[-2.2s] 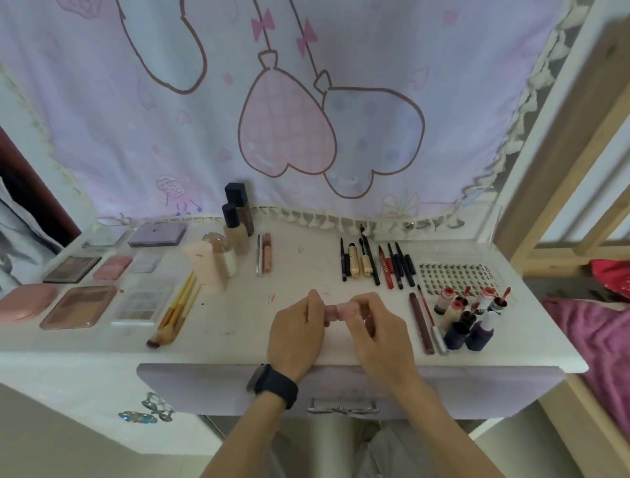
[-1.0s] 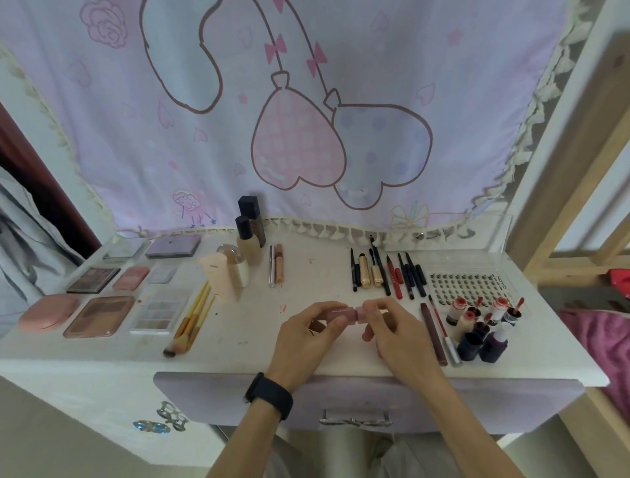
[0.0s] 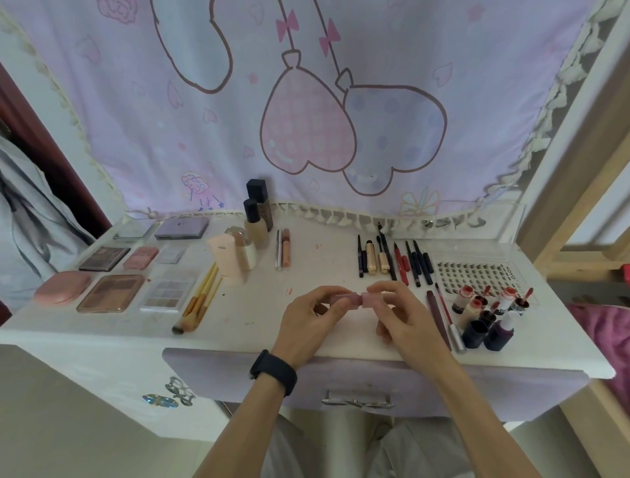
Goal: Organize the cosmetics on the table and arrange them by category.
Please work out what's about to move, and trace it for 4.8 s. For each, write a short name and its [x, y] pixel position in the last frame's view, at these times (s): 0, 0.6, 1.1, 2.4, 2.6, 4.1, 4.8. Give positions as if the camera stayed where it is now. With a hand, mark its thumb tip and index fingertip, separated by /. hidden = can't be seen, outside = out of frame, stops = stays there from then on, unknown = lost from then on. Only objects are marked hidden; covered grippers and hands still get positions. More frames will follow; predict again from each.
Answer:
short pink lip gloss bottle: [345, 301] [349, 302] [340, 292] [351, 272] [351, 277] [330, 290] [393, 242]
short pink applicator cap: [371, 300] [374, 300] [366, 289] [383, 272] [386, 275] [380, 289] [512, 249]
left hand: [348, 297]/[352, 292] [345, 294]/[350, 294] [334, 276]/[351, 293] [344, 249]/[359, 269] [347, 256]/[364, 280] [319, 275]/[331, 286] [396, 242]/[392, 255]
right hand: [371, 297]/[367, 293] [373, 298]/[367, 290] [366, 291]/[356, 280] [378, 265]/[374, 265] [379, 276]/[377, 265] [379, 294]/[373, 277] [511, 270]/[499, 250]

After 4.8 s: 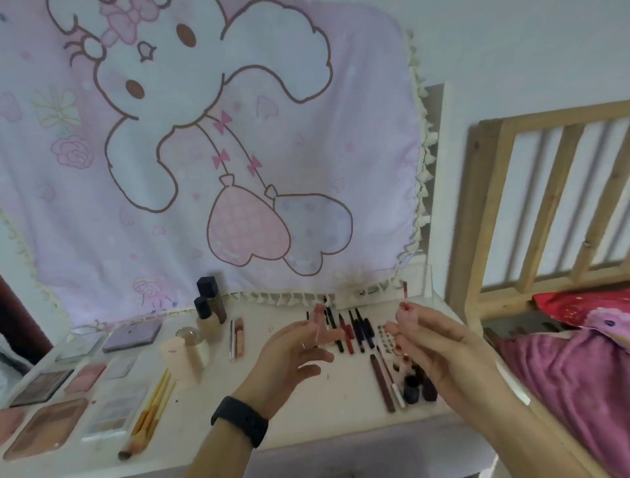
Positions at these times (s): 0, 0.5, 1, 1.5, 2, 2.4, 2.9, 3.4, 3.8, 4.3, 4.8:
short pink lip gloss bottle: [318, 321] [422, 316] [452, 344] [449, 364] [446, 368] [447, 367] [446, 366] stops
short pink applicator cap: [407, 311] [508, 355] [483, 358] [470, 368] [460, 368] [459, 368] stops
left hand: [319, 322]/[325, 330] [438, 323]/[432, 323] [474, 357]/[453, 345] [456, 366]/[435, 359] [445, 360]/[431, 356] [447, 359]/[433, 355] [448, 362]/[431, 351] [387, 305]/[383, 311] [275, 377]/[275, 369] [244, 348]/[240, 338] [249, 337]/[246, 328]
right hand: [408, 329]/[400, 313] [503, 366]/[501, 356] [475, 361]/[481, 360] [464, 363]/[469, 360] [460, 363]/[462, 357] [459, 358]/[458, 358] [458, 362]/[460, 356] [470, 365]/[475, 352] [337, 388]/[326, 375] [270, 413]/[268, 395] [270, 412]/[269, 393]

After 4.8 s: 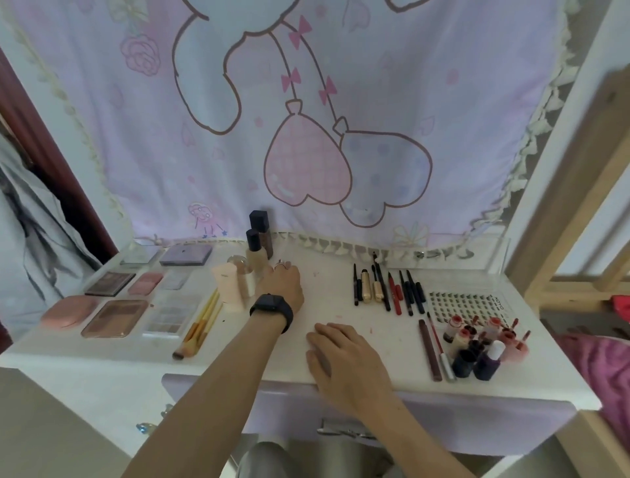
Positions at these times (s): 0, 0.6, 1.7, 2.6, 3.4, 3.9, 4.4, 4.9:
slim peach lip gloss tube: [290, 279] [295, 276] [315, 341] [314, 335] [310, 325] stops
brown-handled lip gloss wand: [287, 264] [302, 261] [334, 341] [334, 330] [349, 321] [352, 322] [355, 322] [359, 322]
left hand: [294, 278]/[291, 269] [301, 264]/[296, 285] [311, 318]/[301, 352] [306, 315]/[302, 349] [312, 317]/[316, 322] [308, 315]/[312, 326] [306, 313]/[310, 328] [302, 310]/[309, 327]
right hand: [310, 351]/[309, 334] [312, 350]/[309, 334] [343, 322]/[330, 347] [339, 323]/[337, 317] [353, 319]/[345, 316] [350, 323]/[349, 312] [358, 321]/[349, 317] [362, 314]/[355, 321]

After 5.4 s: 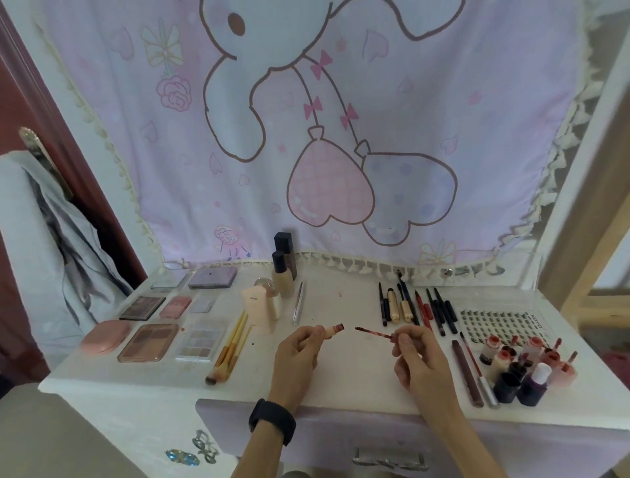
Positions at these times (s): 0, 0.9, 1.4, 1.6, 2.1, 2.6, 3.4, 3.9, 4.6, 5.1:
slim peach lip gloss tube: [327, 334] [430, 375] [438, 380] [439, 374] [444, 372] [443, 373] [437, 373] stops
brown-handled lip gloss wand: [396, 338] [459, 393] [451, 396] [449, 393] [450, 380] stops
silver mascara tube: [297, 310] [297, 310] [297, 310] [297, 310] [297, 310] [297, 310] [297, 310] [311, 329] [336, 364] [339, 391]
silver-handled mascara wand: [301, 291] [301, 291] [301, 291] [301, 291] [301, 291] [301, 291] [301, 291] [310, 295] [359, 358] [367, 386]
left hand: [318, 326]/[329, 336] [434, 371]/[424, 386] [442, 366]/[431, 354] [443, 388]/[442, 370] [455, 391]/[450, 368] [454, 392]/[449, 367] [311, 314]/[308, 307] [305, 310]/[299, 309] [327, 365]/[327, 356] [332, 364]/[308, 408]
right hand: [398, 336]/[390, 337] [451, 412]/[461, 396] [444, 431]/[454, 402] [450, 433]/[456, 406] [449, 425]/[456, 402] [460, 432]/[460, 405] [335, 391]/[333, 364] [338, 391]/[335, 362] [363, 334]/[368, 375] [363, 385]/[368, 395]

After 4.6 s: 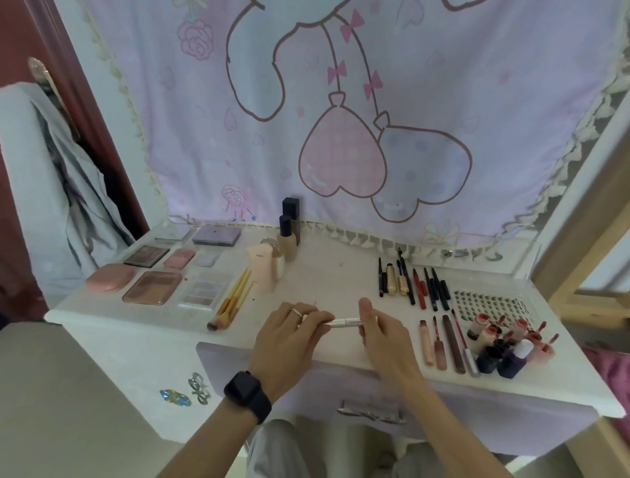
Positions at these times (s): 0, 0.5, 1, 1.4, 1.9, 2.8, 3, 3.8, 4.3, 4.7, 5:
silver mascara tube: [334, 323] [334, 347] [334, 324] [330, 327] [331, 327] [329, 321] [326, 319] [319, 315] [305, 274] [350, 258] [351, 266]
silver-handled mascara wand: [355, 321] [360, 346] [359, 324] [355, 328] [359, 325] [373, 319] [370, 316] [382, 314] [393, 298] [382, 276] [383, 265]
left hand: [325, 323]/[325, 315] [329, 322]/[304, 359] [327, 304]/[313, 336] [323, 310]/[309, 339] [322, 309]/[310, 339] [319, 304]/[306, 338] [315, 301]/[303, 336] [309, 297]/[304, 331] [298, 282]/[307, 299] [349, 263]/[345, 270] [353, 274]/[342, 275]
right hand: [362, 298]/[362, 336] [358, 343]/[361, 352] [363, 321]/[357, 320] [363, 314]/[358, 325] [359, 322]/[355, 324] [375, 319]/[368, 314] [374, 314]/[366, 313] [387, 314]/[378, 310] [392, 306]/[384, 301] [386, 280]/[381, 278] [386, 263]/[387, 261]

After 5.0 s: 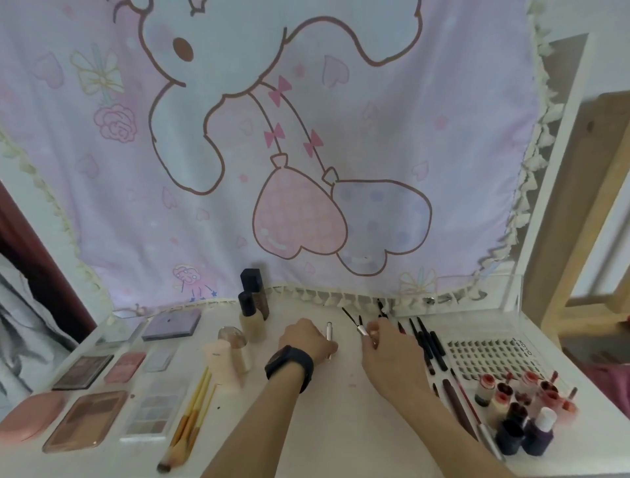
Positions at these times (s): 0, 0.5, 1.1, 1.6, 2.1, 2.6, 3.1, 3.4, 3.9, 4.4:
silver mascara tube: [329, 335] [326, 339] [343, 336] [342, 337] [339, 340] [331, 344] stops
silver-handled mascara wand: [364, 332] [346, 337] [350, 338] [349, 338] [346, 344] stops
peach squeeze tube: [222, 363] [222, 363] [222, 363] [222, 363] [222, 363] [222, 363] [222, 362] [220, 359] [303, 407] [328, 407]
peach tube cap: [230, 389] [230, 389] [230, 389] [230, 389] [230, 389] hidden hidden hidden [346, 427] [364, 409]
left hand: [334, 344]/[321, 347] [327, 336]/[323, 347] [347, 334]/[341, 339] [344, 335]/[341, 341] [335, 338]/[336, 344] [277, 396]/[277, 395] [230, 376]/[193, 364] [234, 363]/[213, 371] [302, 397]/[304, 401] [331, 434]/[324, 386]
right hand: [366, 329]/[367, 325] [344, 352]/[342, 351] [356, 352]/[347, 338] [358, 355]/[347, 340] [357, 357]/[343, 338] [330, 442]/[329, 416] [324, 457]/[327, 424] [327, 457]/[328, 424] [327, 455]/[333, 403] [353, 393]/[346, 421]

